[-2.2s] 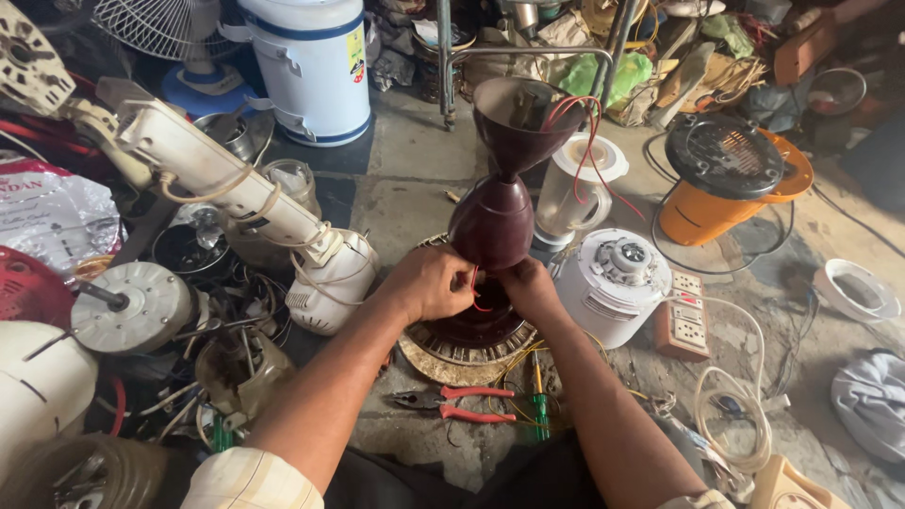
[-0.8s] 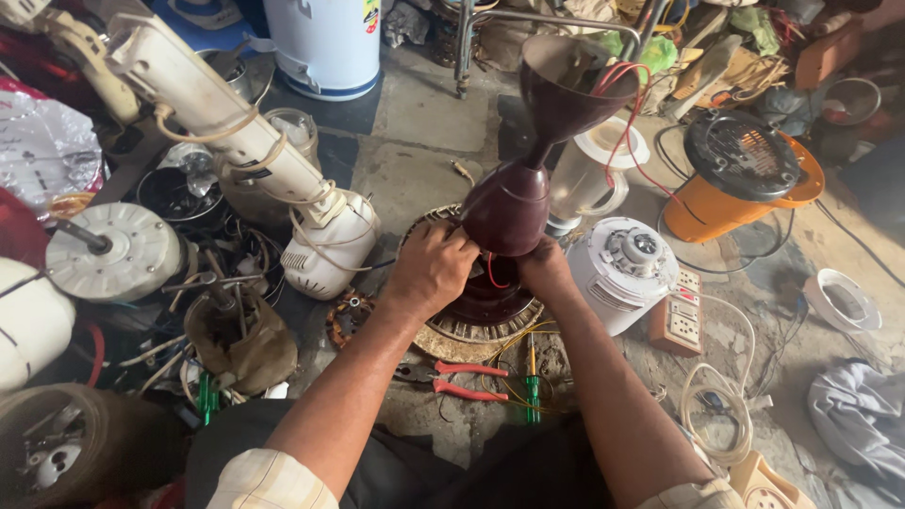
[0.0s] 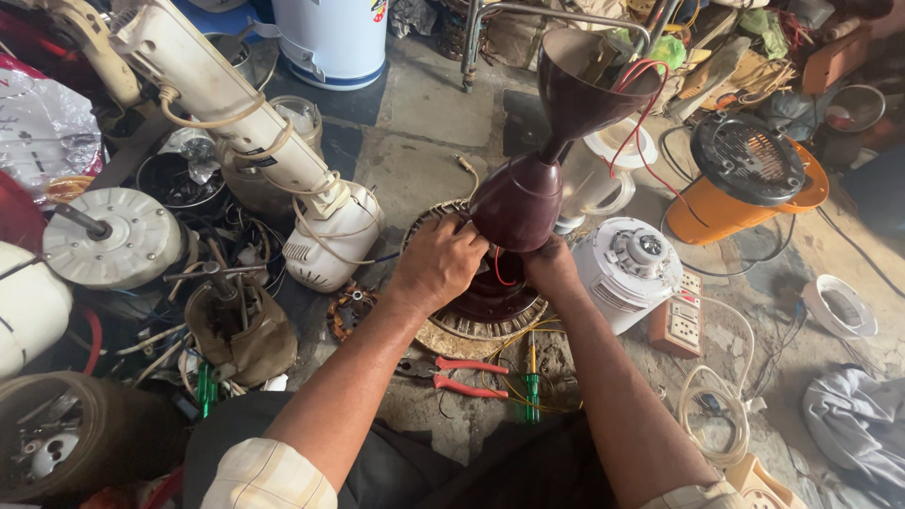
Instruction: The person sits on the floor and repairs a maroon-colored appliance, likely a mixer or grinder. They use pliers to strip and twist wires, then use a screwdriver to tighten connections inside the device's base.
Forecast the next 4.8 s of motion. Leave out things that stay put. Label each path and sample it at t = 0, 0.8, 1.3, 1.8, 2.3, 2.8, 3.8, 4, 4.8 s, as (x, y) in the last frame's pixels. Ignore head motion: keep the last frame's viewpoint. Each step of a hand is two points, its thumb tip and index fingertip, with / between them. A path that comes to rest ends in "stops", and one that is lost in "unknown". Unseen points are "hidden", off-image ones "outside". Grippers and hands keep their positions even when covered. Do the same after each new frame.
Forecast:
left hand: (477, 250)/(480, 244) (479, 256)/(488, 249) (496, 263)/(495, 255) (502, 270)/(496, 263) (500, 267)/(500, 259) (495, 246)/(499, 231) (477, 257)/(473, 241) (471, 252)/(474, 240) (473, 239)/(473, 233)
right hand: (516, 240)/(509, 240) (518, 242)/(514, 241) (515, 279)/(525, 259) (526, 286)/(518, 287) (521, 272)/(520, 272) (513, 250)/(521, 237) (507, 250)/(511, 246) (505, 247)/(513, 255) (503, 244)/(513, 248)

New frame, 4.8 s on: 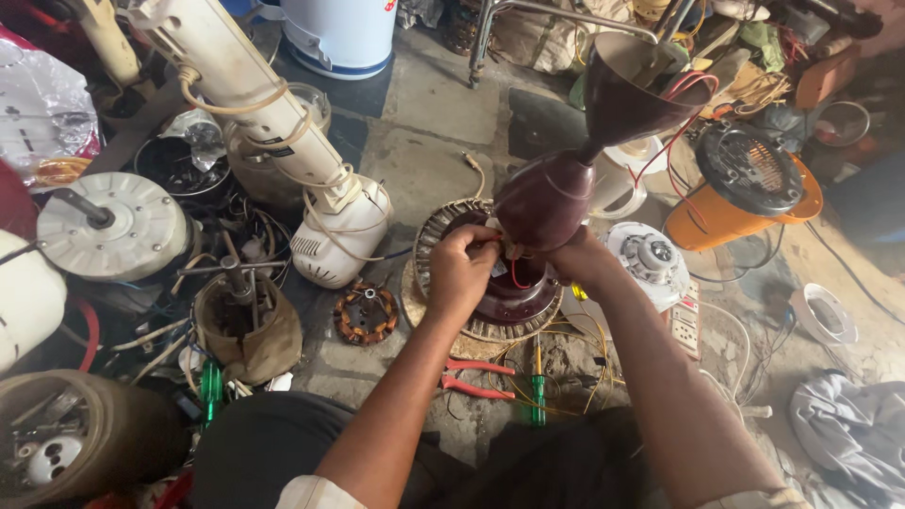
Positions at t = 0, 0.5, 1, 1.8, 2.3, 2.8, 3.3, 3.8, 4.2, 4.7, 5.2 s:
maroon ceiling fan motor with downrod and canopies: (544, 199) (543, 197) (542, 197) (531, 216) (532, 218) (550, 192) (534, 210) stops
small yellow screwdriver: (578, 290) (578, 290) (578, 290) (578, 290) (587, 300) (631, 255) (591, 299) (606, 306) (607, 307) (608, 299) (617, 300)
left hand: (495, 242)/(495, 236) (498, 242)/(493, 238) (497, 244)/(495, 238) (491, 252)/(494, 242) (512, 251)/(502, 237) (510, 257)/(502, 247) (518, 253)/(511, 247) (520, 253)/(512, 251) stops
right hand: (524, 247)/(532, 252) (521, 246)/(532, 249) (520, 244)/(531, 248) (547, 270)/(555, 247) (559, 308)/(561, 283) (606, 255)/(597, 234) (561, 306)/(561, 284) (565, 302)/(565, 282) (564, 303)/(566, 282) (569, 300)/(571, 279) (577, 294)/(576, 281)

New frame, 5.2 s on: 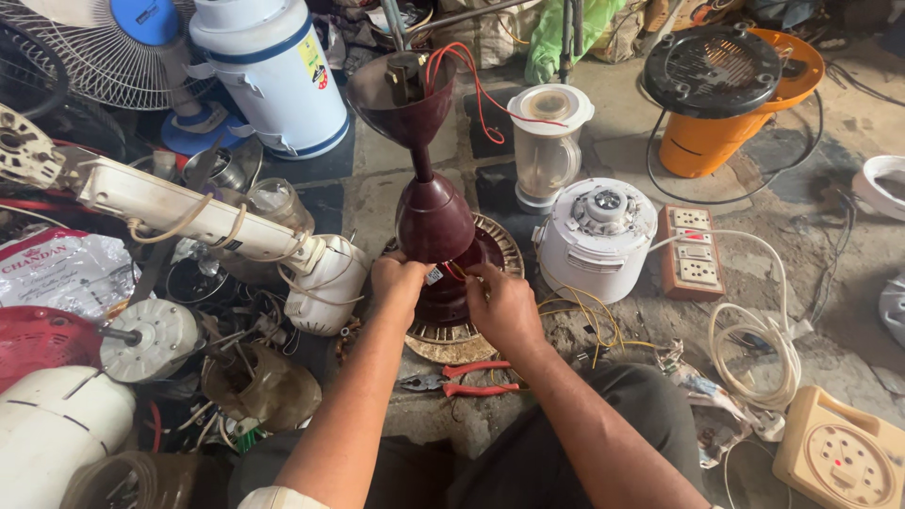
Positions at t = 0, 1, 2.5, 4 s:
left hand: (434, 261)/(433, 262) (436, 260)/(430, 251) (436, 261)/(423, 249) (429, 264)/(418, 251)

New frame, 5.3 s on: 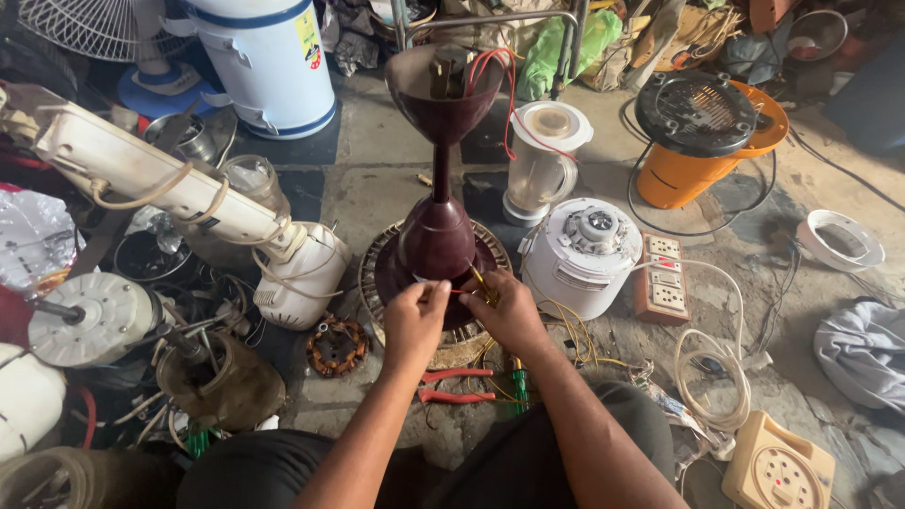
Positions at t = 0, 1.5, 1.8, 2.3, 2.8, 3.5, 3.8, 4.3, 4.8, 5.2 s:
maroon ceiling fan motor with downrod and canopies: (437, 236) (437, 225) (441, 198) (440, 198) (449, 198) (444, 219) (443, 218) (442, 216) (446, 205) (445, 204)
small yellow screwdriver: (482, 284) (502, 259) (510, 226) (482, 233) (488, 259) (484, 259) (468, 263) (462, 263) (483, 251) hidden
left hand: (446, 286)/(444, 289) (424, 286)/(422, 281) (401, 265)/(398, 257) (402, 255)/(400, 247) (410, 252)/(408, 244) (415, 260)/(415, 254) (419, 262)/(419, 255) (416, 263)/(417, 258) (406, 249)/(399, 245) (408, 250)/(403, 250)
right hand: (465, 300)/(470, 286) (482, 255)/(475, 242) (489, 229)/(482, 207) (461, 237)/(459, 225) (486, 218)/(474, 228) (455, 265)/(461, 265) (439, 277)/(442, 262) (436, 271)/(444, 255) (459, 243)/(465, 247) (454, 239)/(464, 244)

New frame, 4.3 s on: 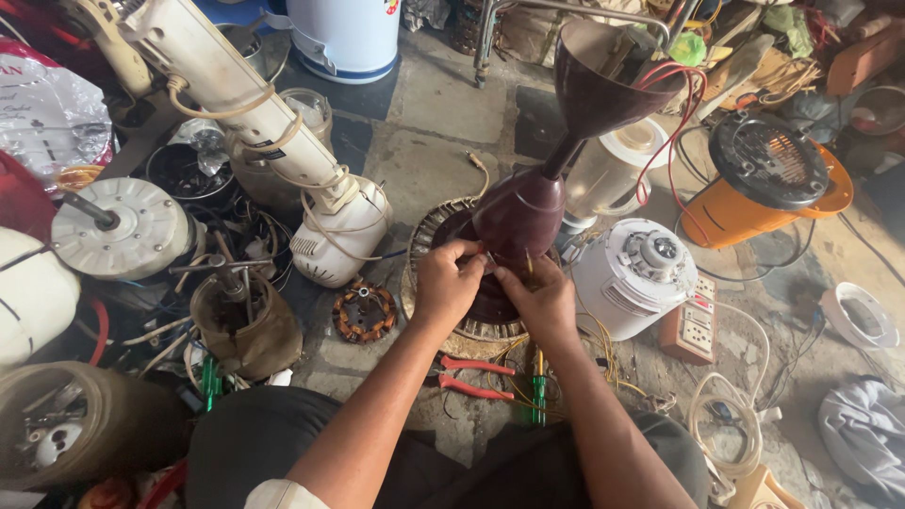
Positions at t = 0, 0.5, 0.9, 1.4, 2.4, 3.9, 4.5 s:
small yellow screwdriver: (530, 267) (545, 258) hidden hidden hidden (532, 297) (521, 294)
left hand: (481, 256)/(480, 251) (474, 238)/(467, 232) (476, 240)/(470, 239) (476, 239)/(472, 239) (483, 247)/(480, 236) (493, 254)/(495, 227) (494, 254)/(493, 232)
right hand: (501, 269)/(511, 253) (522, 244)/(524, 248) (518, 239)/(523, 246) (516, 237)/(522, 246) (517, 239)/(522, 246) (527, 304)/(531, 284) (522, 301)/(522, 285)

